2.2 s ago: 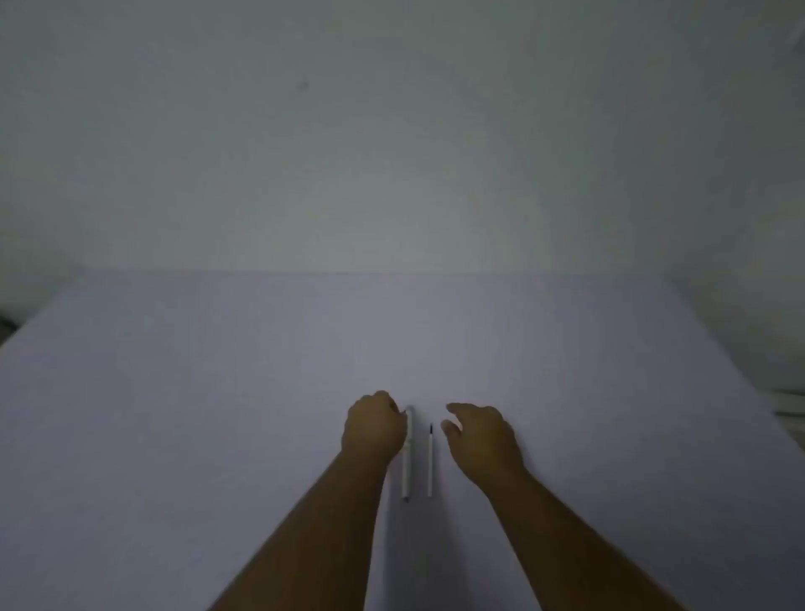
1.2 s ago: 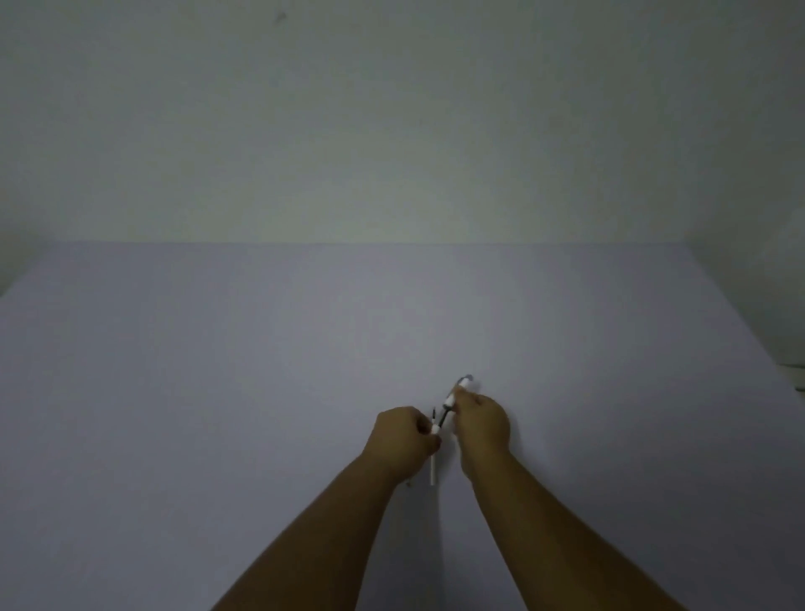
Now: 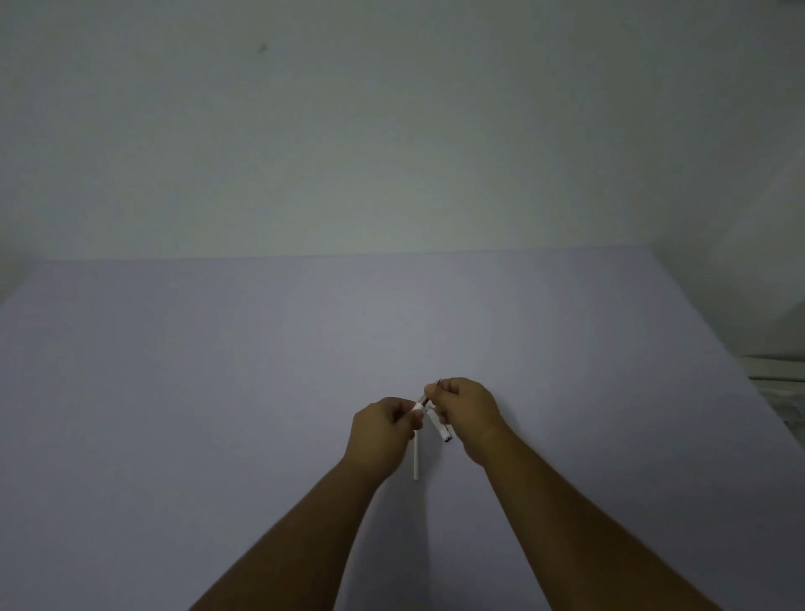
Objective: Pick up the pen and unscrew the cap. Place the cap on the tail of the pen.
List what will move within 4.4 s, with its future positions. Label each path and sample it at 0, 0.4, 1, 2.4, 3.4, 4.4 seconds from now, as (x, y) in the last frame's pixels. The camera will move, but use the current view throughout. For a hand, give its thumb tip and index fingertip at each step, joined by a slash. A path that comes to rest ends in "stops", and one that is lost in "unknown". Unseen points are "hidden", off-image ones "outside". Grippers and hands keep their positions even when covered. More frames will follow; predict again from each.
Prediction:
white pen barrel: (415, 409) (419, 409) (415, 407) (415, 405) (401, 400) (412, 423)
silver pen tip section: (425, 399) (435, 395) (435, 389) (427, 394) (473, 354) (457, 423)
translucent refill with dark tip: hidden hidden hidden hidden (420, 379) (432, 404)
left hand: (415, 407)/(419, 413) (416, 406)/(420, 411) (415, 397)/(414, 397) (415, 396)/(415, 395) (403, 397)/(414, 394) (416, 421)/(426, 417)
right hand: (425, 384)/(422, 397) (428, 392)/(425, 394) (424, 389)/(423, 383) (424, 381)/(423, 385) (464, 355)/(474, 347) (469, 424)/(463, 416)

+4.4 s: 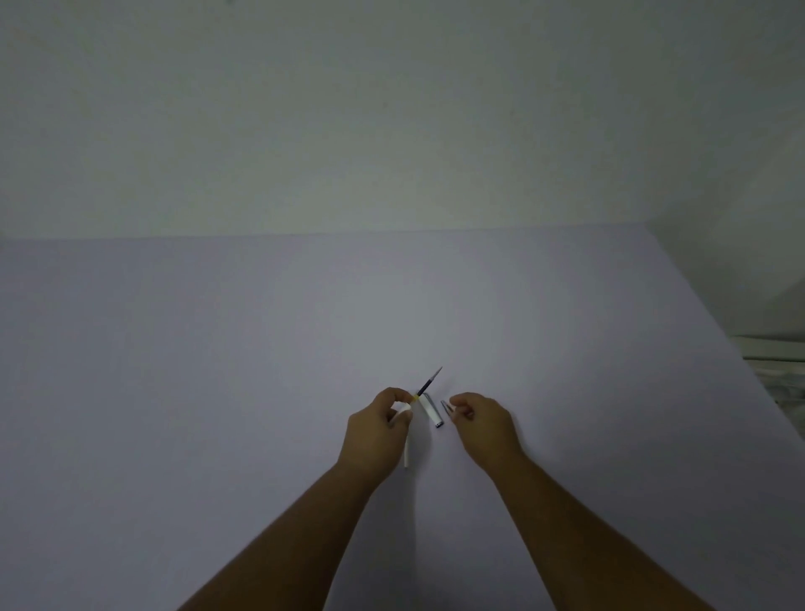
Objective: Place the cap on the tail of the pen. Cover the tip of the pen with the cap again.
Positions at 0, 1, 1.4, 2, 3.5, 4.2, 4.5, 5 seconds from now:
white pen barrel: (401, 411) (410, 406) (399, 409) (386, 404) (398, 411) (390, 413) (395, 410) (401, 406)
white pen refill: (406, 448) (406, 448) (406, 448) (406, 448) (402, 402) (394, 395) (401, 395) hidden
silver pen tip section: (448, 408) (451, 414) (451, 414) (451, 414) hidden (447, 389) (435, 356) (417, 382)
translucent refill with dark tip: (423, 389) (470, 381) (470, 429) (469, 432) hidden (470, 458) stops
left hand: (406, 407)/(416, 403) (413, 400)/(417, 390) (399, 409)/(405, 399) (387, 403)/(393, 392) (403, 410)/(401, 404) (394, 415)/(399, 401) (399, 412)/(403, 396) (405, 409)/(400, 394)
right hand: (461, 409)/(454, 400) (474, 370)/(464, 380) (463, 405)/(470, 424) (459, 400)/(466, 411) (412, 378)/(413, 389) (448, 390)/(453, 396) (436, 350)/(433, 354) (417, 377)/(415, 370)

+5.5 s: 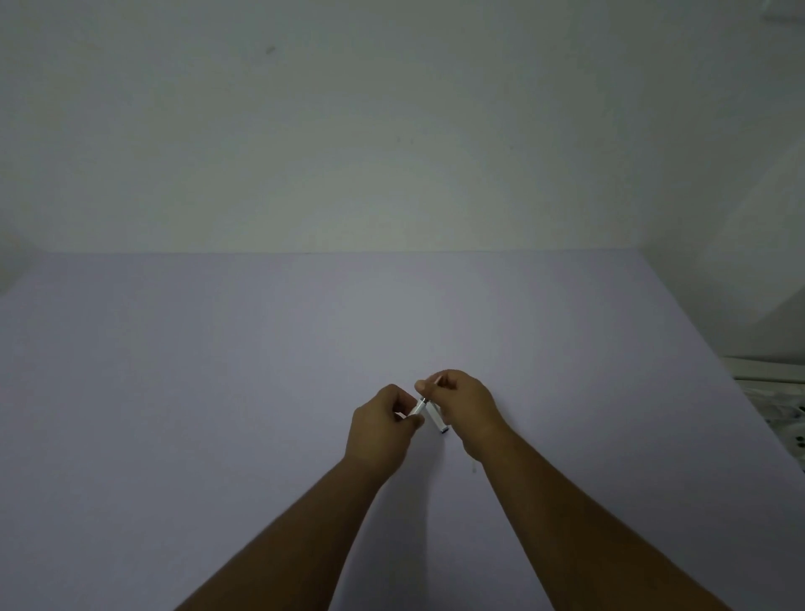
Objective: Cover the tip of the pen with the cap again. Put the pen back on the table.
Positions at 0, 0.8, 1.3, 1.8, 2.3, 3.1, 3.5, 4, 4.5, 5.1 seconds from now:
white pen barrel: (416, 408) (422, 404) (420, 402) (421, 404) (420, 408) (421, 403) (414, 425) (391, 431) (402, 430) (408, 434)
white pen cap: (436, 418) (436, 418) (436, 418) (436, 418) (436, 418) (436, 418) (436, 418) (430, 402) (433, 358) (422, 378)
silver pen tip section: (430, 392) (437, 386) (434, 383) (433, 391) (432, 395) (435, 386) (432, 379) (400, 388) (417, 387) hidden
left hand: (420, 413)/(417, 412) (425, 409)/(422, 408) (424, 406)/(421, 403) (423, 408)/(422, 406) (425, 412)/(423, 410) (423, 407)/(423, 407) (424, 408)/(424, 409) (396, 418)/(397, 422) (412, 423)/(411, 422) (414, 419)/(417, 422)
right hand: (415, 380)/(425, 390) (421, 371)/(433, 393) (423, 375)/(424, 381) (420, 372)/(431, 391) (424, 378)/(429, 394) (420, 375)/(424, 386) (422, 375)/(417, 378) (429, 402)/(438, 401) (434, 349)/(431, 353) (417, 371)/(419, 373)

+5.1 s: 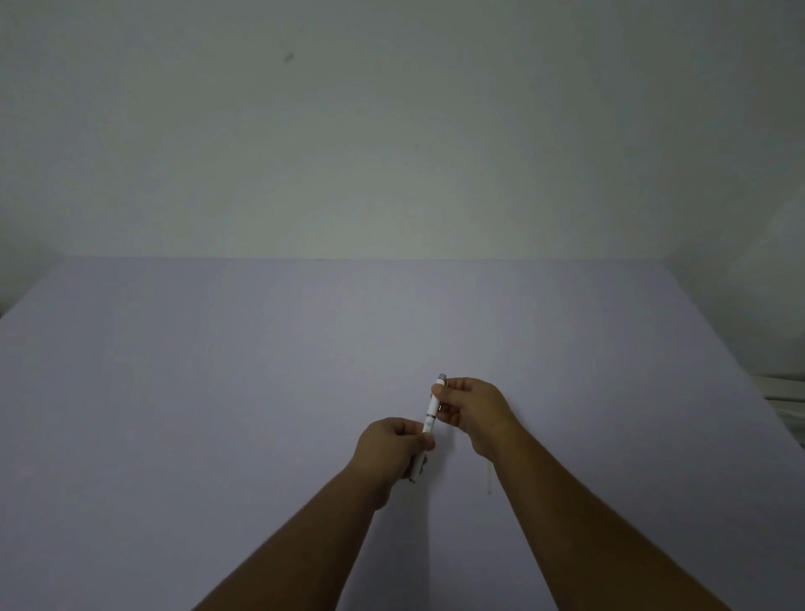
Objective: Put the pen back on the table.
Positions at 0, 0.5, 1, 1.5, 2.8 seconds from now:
white pen cap: (436, 396) (437, 397) (425, 412) (421, 418) (422, 418)
translucent refill with dark tip: (488, 474) (488, 474) (486, 433) (454, 438) (455, 451)
left hand: (428, 438)/(431, 441) (429, 438)/(430, 442) (423, 442)/(420, 439) (425, 445)/(416, 441) (400, 425)/(389, 429)
right hand: (432, 387)/(433, 389) (431, 385)/(435, 388) (482, 443)/(490, 445) (458, 445)/(460, 444) (460, 417)/(467, 435)

